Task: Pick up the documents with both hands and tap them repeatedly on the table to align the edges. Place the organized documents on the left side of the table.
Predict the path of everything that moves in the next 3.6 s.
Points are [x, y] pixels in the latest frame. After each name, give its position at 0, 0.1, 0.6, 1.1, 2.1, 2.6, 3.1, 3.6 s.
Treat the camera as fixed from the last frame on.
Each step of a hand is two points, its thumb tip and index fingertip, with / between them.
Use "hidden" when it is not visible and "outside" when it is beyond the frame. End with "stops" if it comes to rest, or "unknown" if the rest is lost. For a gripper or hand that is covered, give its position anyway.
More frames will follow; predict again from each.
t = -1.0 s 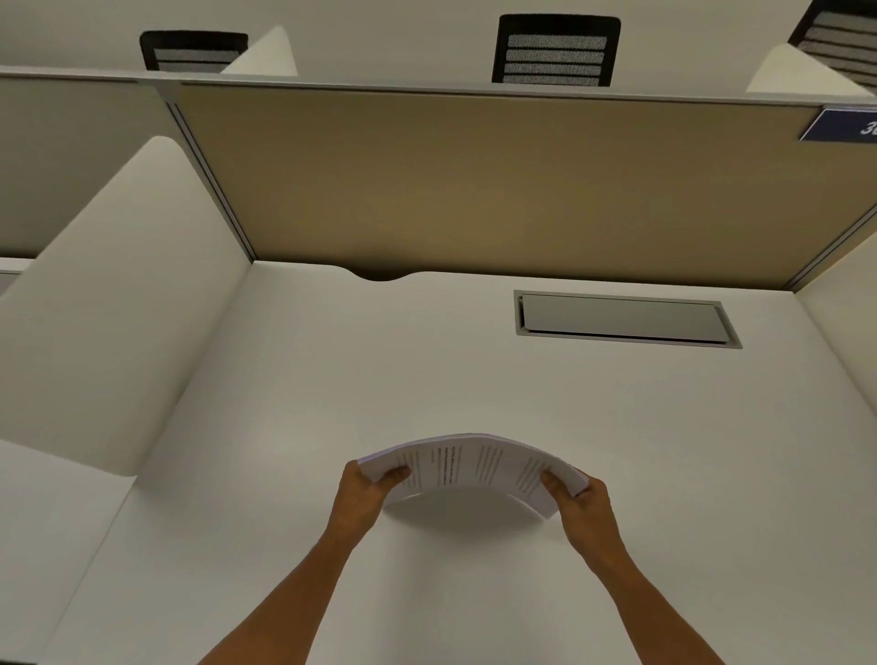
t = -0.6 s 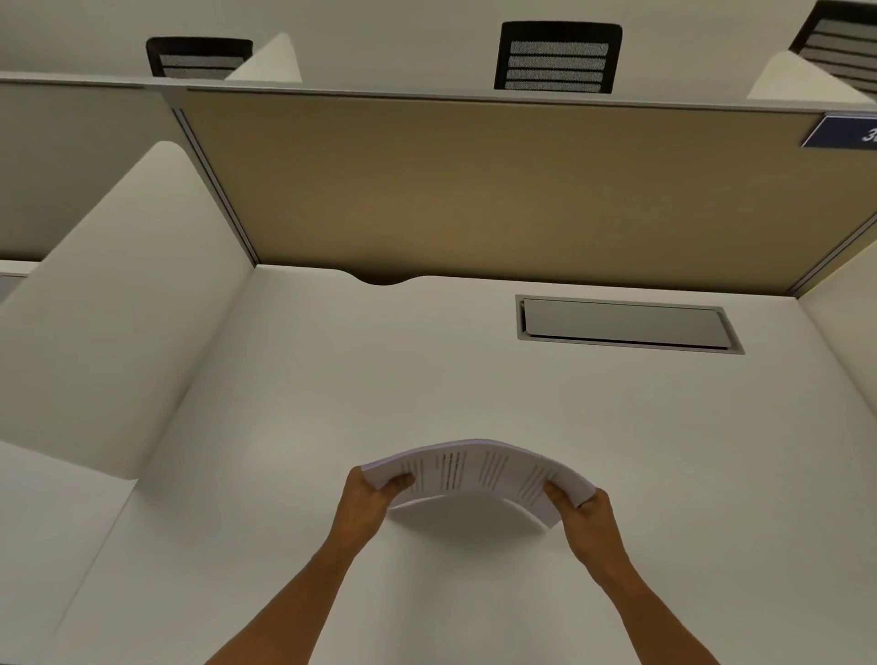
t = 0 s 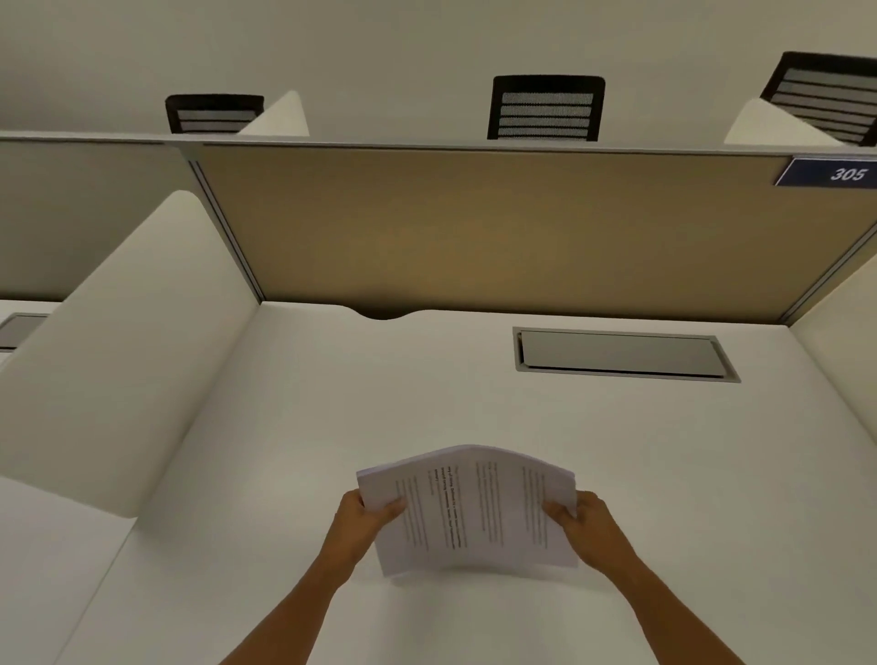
stack of printed white documents: [469, 510] [477, 511] [487, 526] [459, 493] [339, 418] [285, 393] [273, 388] [277, 392]
left hand: [409, 501]/[403, 487] [399, 495]/[400, 489] [439, 503]/[439, 509] [406, 476]/[412, 481] [289, 431]/[296, 438] [236, 407]/[241, 404] [230, 392]/[230, 392] [234, 401]/[234, 403]
right hand: [545, 505]/[541, 513] [547, 494]/[545, 501] [535, 462]/[529, 465] [549, 427]/[532, 427] [399, 476]/[396, 469] [334, 441]/[331, 432] [308, 424]/[303, 414] [307, 427]/[304, 428]

